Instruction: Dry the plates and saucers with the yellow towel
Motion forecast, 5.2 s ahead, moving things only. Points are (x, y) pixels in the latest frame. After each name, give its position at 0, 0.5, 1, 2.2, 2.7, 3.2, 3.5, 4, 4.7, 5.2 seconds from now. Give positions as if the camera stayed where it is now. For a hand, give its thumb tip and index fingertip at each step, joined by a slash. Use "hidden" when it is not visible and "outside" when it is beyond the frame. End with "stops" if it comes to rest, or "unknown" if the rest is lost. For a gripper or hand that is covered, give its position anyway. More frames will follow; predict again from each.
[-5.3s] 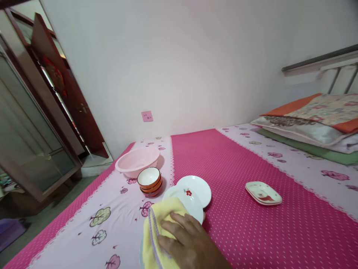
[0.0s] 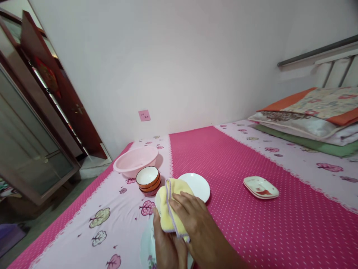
yellow towel with purple trim: (174, 205) (203, 199) (204, 197) (165, 220) (179, 201) (194, 192) (190, 210) (172, 230) (179, 205) (195, 191)
small white saucer with red flowers: (161, 205) (181, 199) (179, 201) hidden hidden (177, 204) (166, 204) (171, 202) (180, 205) (186, 206)
left hand: (158, 208)/(167, 194) (172, 203)/(166, 194) (175, 205)/(165, 196) unknown
right hand: (187, 228)/(167, 203) (191, 198)/(186, 185) (193, 193)/(190, 185) (175, 245)/(158, 224) (193, 216)/(171, 195) (206, 209)/(189, 187) (200, 222)/(184, 211) (164, 245)/(164, 241) (182, 218)/(169, 206) (204, 203)/(189, 188)

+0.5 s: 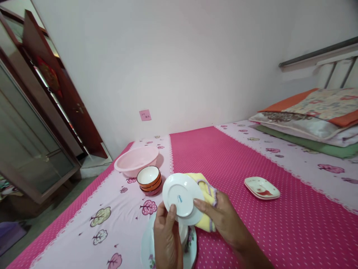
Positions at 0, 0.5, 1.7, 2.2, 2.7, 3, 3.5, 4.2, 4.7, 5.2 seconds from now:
yellow towel with purple trim: (205, 199) (206, 197) (167, 220) (181, 201) (195, 192) (191, 210) (174, 230) (181, 205) (197, 191) (190, 216)
small white saucer with red flowers: (183, 199) (181, 201) hidden hidden (178, 204) (167, 204) (173, 202) (182, 204) (188, 206) (170, 204)
right hand: (193, 198)/(188, 185) (195, 193)/(192, 185) (177, 245)/(160, 223) (194, 216)/(173, 195) (207, 209)/(190, 187) (202, 222)/(186, 211) (166, 244)/(166, 240) (184, 217)/(171, 205) (205, 203)/(191, 188) (194, 227)/(185, 226)

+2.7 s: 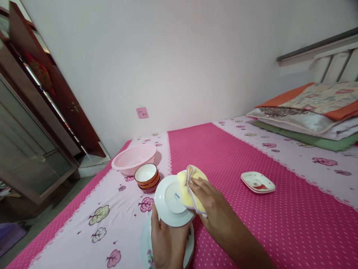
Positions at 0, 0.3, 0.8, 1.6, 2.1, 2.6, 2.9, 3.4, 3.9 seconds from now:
yellow towel with purple trim: (191, 188) (187, 206) (170, 226) (177, 201) (193, 187) (186, 212) (173, 227) (162, 224) (178, 198)
small white saucer with red flowers: (175, 200) (164, 201) (169, 199) (178, 201) (184, 202) (167, 200) (170, 198) (188, 198) hidden
left hand: (154, 203)/(165, 189) (146, 205)/(158, 193) (167, 204)/(173, 194) unknown
right hand: (203, 204)/(186, 184) (198, 217)/(182, 207) (163, 240)/(162, 236) (179, 213)/(166, 202) (201, 199)/(187, 185) (190, 223)/(181, 222) (167, 251)/(169, 248) (158, 245)/(154, 240) (187, 210)/(170, 199)

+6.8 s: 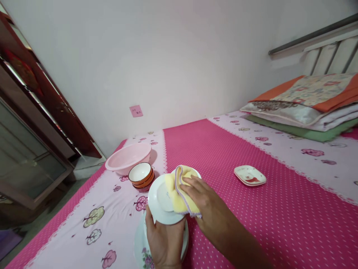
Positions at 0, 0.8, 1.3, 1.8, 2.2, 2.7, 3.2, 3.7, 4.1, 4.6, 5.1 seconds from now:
yellow towel with purple trim: (182, 190) (160, 232) (155, 222) (180, 188) (181, 198) (168, 229) (154, 235) (161, 203) (182, 187) (195, 184) (197, 187)
small white saucer with red flowers: (167, 199) (159, 198) (180, 195) (172, 203) (163, 199) (161, 199) (175, 195) (188, 191) (175, 203) (166, 199) (170, 198)
left hand: (149, 203)/(159, 188) (149, 213)/(163, 208) (167, 211)/(171, 192) (158, 204)/(163, 189) (147, 206)/(156, 189) (155, 206)/(167, 196) unknown
right hand: (200, 207)/(178, 188) (165, 255)/(156, 239) (162, 239)/(148, 216) (200, 204)/(177, 184) (200, 211)/(179, 197) (178, 239)/(167, 233) (161, 267)/(149, 244) (173, 210)/(158, 196) (199, 201)/(179, 186) (196, 189)/(190, 179) (190, 184)/(189, 181)

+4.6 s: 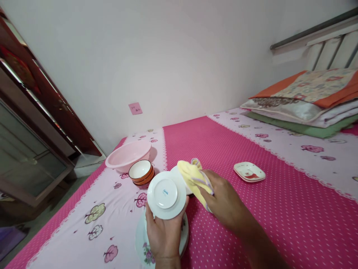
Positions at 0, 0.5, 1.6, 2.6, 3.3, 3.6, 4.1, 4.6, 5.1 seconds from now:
yellow towel with purple trim: (195, 180) (197, 183) (175, 184) (164, 213) (181, 196) (193, 203) (204, 184) (216, 169) (237, 159)
small white saucer with red flowers: (167, 195) (170, 195) hidden (160, 191) (166, 199) (164, 197) (168, 199) (161, 201) (135, 208)
left hand: (146, 201)/(151, 188) (148, 200)/(153, 187) (158, 196)/(166, 182) (146, 205)/(158, 196) (149, 200)/(159, 186) (144, 203)/(155, 188) (149, 201)/(158, 188) (150, 203)/(152, 197) (130, 210)/(127, 199)
right hand: (196, 185)/(190, 175) (190, 181)/(189, 177) (180, 194)/(174, 189) (172, 232)/(160, 219) (182, 205)/(177, 211) (197, 197)/(190, 192) (205, 173)/(204, 171) (220, 161)/(218, 162) (247, 150)/(242, 150)

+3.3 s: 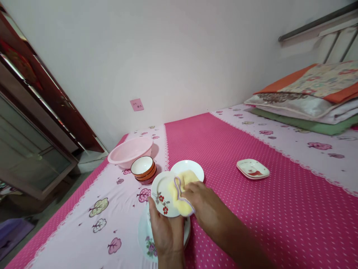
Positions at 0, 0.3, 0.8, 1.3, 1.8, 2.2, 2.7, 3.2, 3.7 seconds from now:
yellow towel with purple trim: (183, 192) (196, 200) (206, 180) (220, 166) (242, 155) (241, 155) (238, 156) (234, 157) (233, 157)
small white saucer with red flowers: (168, 194) (166, 193) (170, 195) (165, 196) (140, 203) (157, 192) (184, 173) stops
left hand: (151, 196)/(161, 182) (146, 199)/(157, 183) (151, 196)/(160, 184) (152, 198)/(154, 192) (132, 205)/(130, 194) (145, 188)/(146, 186) (171, 166)/(171, 168) (173, 167)/(173, 169) (173, 170)/(171, 171)
right hand: (185, 201)/(179, 207) (200, 193)/(192, 189) (208, 169)/(206, 167) (224, 157)/(222, 158) (253, 146)/(247, 146) (257, 145)/(247, 146) (252, 147)/(242, 149) (248, 147)/(238, 149) (246, 147)/(236, 149)

